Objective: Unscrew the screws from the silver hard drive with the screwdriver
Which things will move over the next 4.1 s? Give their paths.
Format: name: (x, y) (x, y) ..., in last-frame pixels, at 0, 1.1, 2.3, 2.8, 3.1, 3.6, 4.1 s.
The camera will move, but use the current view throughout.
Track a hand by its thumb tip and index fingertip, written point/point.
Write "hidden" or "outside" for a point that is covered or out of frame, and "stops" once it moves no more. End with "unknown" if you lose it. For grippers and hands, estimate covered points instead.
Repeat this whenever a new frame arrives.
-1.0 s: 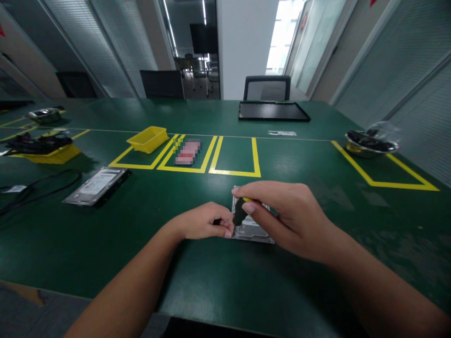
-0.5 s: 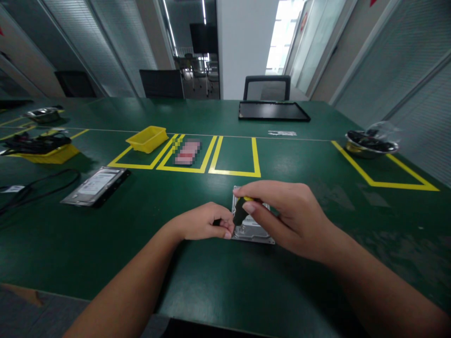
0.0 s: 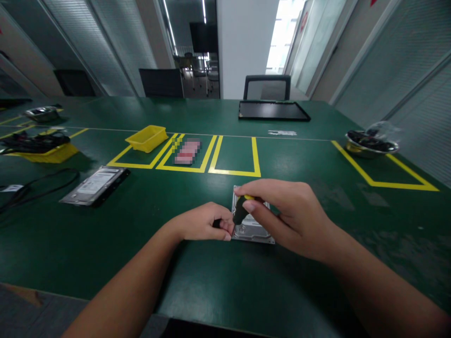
black and yellow screwdriver: (240, 211) (235, 217) (231, 222) (234, 222) (232, 223) (234, 224) (234, 216)
right hand: (250, 206)/(236, 195) (243, 223)/(225, 214) (240, 224)/(227, 224) (249, 225)/(226, 219) (244, 225)/(228, 224) (257, 225)/(223, 221) (249, 221)/(243, 229)

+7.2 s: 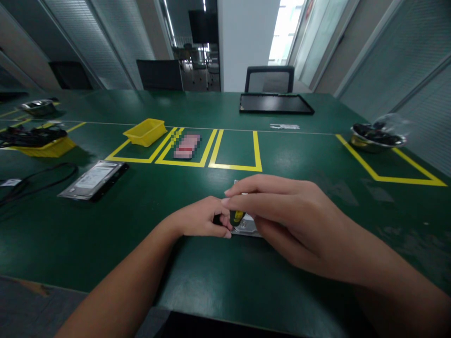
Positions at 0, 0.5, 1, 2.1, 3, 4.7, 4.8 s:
black and yellow screwdriver: (237, 217) (240, 208) (249, 206) (316, 190) (296, 189) (296, 193) (296, 193)
right hand: (257, 219)/(227, 215) (232, 219)/(237, 211) (239, 217)/(250, 209) (315, 196)/(328, 198) (297, 194)/(306, 194) (421, 220)/(426, 220) unknown

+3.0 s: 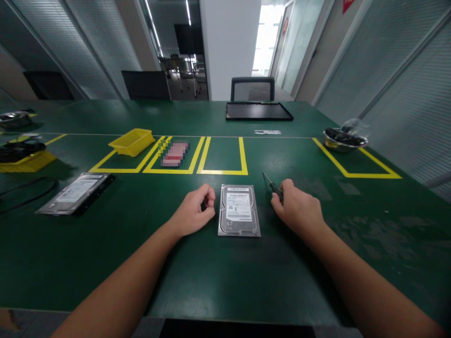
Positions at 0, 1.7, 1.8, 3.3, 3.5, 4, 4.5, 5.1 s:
small metal screw: hidden hidden hidden hidden hidden (326, 194) (257, 211) (263, 216)
left hand: (210, 209)/(213, 204) (212, 209)/(215, 207) (211, 210)/(215, 207) (211, 210)/(216, 208) (211, 210)/(216, 208) (210, 210)/(215, 208) (214, 207)/(217, 205) (263, 222)/(265, 220)
right hand: (276, 194)/(284, 193) (379, 209)/(384, 208) unknown

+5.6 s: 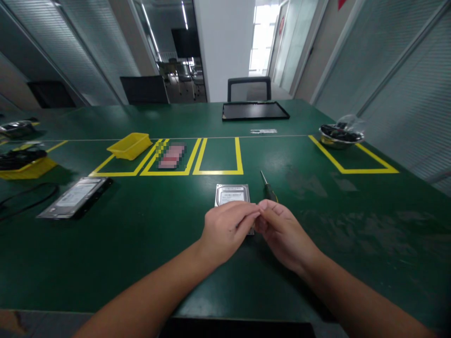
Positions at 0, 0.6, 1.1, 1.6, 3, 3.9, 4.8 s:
small metal screw: (252, 213) (252, 212) (243, 214) hidden hidden hidden hidden
left hand: (256, 215)/(262, 211) (247, 217)/(253, 214) (240, 214)/(243, 213) (236, 213)/(238, 213) (243, 218)/(247, 220) (247, 231)/(247, 233) (249, 234)/(247, 233)
right hand: (259, 203)/(260, 216) (254, 208)/(255, 222) (249, 221)/(240, 217) (251, 233)/(248, 216) (254, 237)/(241, 213) (249, 236)/(239, 214) (249, 234)/(240, 216)

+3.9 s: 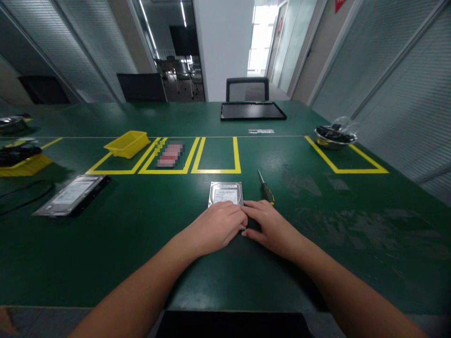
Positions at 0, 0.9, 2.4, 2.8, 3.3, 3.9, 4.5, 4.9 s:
right hand: (245, 232)/(236, 211) (246, 230)/(237, 213) (249, 225)/(236, 213) (248, 225)/(241, 220) (249, 235)/(243, 222) (250, 236)/(243, 222) (250, 236)/(240, 220) (263, 211)/(255, 200)

